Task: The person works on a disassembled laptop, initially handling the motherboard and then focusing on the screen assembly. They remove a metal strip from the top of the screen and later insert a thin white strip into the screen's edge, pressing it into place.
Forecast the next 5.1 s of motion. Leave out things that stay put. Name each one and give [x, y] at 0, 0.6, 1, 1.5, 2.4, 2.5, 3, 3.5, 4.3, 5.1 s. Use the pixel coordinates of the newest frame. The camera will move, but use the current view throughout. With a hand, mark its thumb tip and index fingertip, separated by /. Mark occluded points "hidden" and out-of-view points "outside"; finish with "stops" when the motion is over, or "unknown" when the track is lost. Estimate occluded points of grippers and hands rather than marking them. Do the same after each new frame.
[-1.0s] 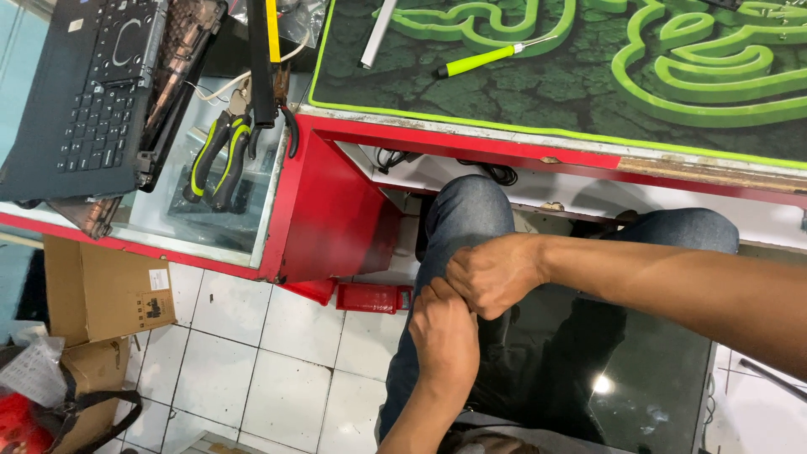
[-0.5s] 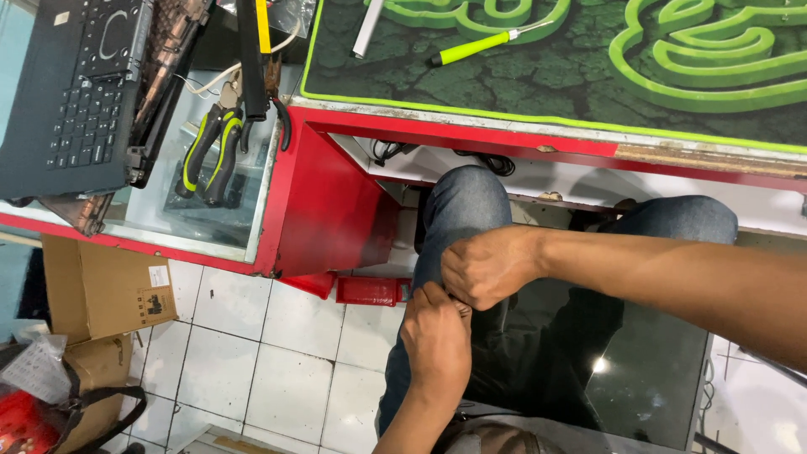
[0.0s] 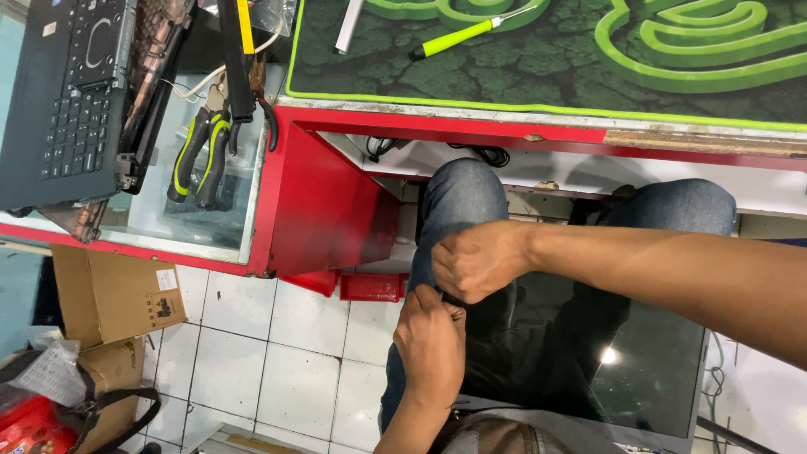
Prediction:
black laptop screen assembly with gray bezel: [579, 342] [580, 341] [575, 343] [576, 344] [572, 333] [568, 327] stops
left hand: [434, 310]/[435, 310] [456, 295]/[437, 295] [437, 310]/[432, 305] [435, 323]/[432, 311] [433, 293]/[434, 282] [428, 264]/[436, 263] [439, 245]/[442, 251] [443, 249]/[442, 255] [432, 267]/[432, 272] [431, 265]/[433, 273]
right hand: [444, 268]/[460, 268] [441, 284]/[461, 266] [441, 267]/[458, 267] [443, 264]/[457, 268] [449, 240]/[459, 241] [451, 224]/[467, 213] [445, 226]/[455, 221] [451, 232]/[457, 220] [439, 239]/[448, 237] [442, 237]/[451, 237]

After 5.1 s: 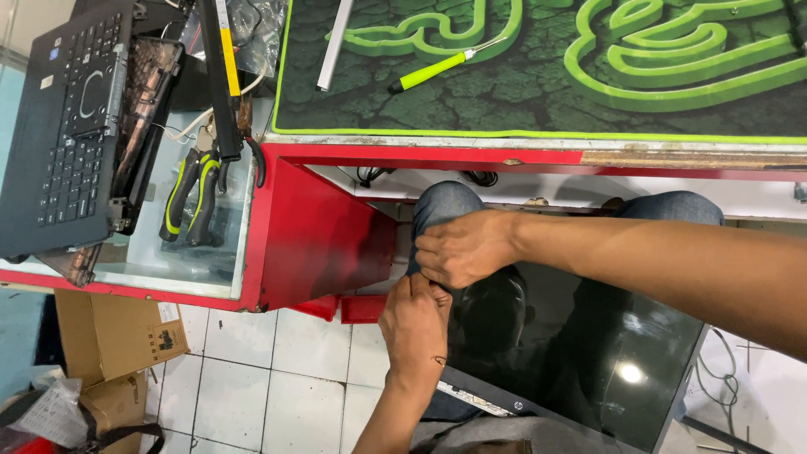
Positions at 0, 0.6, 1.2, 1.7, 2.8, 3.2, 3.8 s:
black laptop screen assembly with gray bezel: [567, 346] [566, 347] [567, 343] [566, 345] [558, 344] [551, 350] [554, 350]
left hand: [423, 291]/[425, 299] [421, 318]/[423, 297] [426, 299]/[427, 305] [427, 309]/[428, 309] [415, 319]/[416, 312] [413, 329]/[412, 330] [428, 325]/[409, 337]
right hand: [431, 263]/[441, 262] [429, 269]/[434, 267] [429, 266]/[439, 261] [429, 267]/[437, 264] [421, 283]/[423, 283] [415, 295]/[419, 294] [422, 317]/[422, 311]

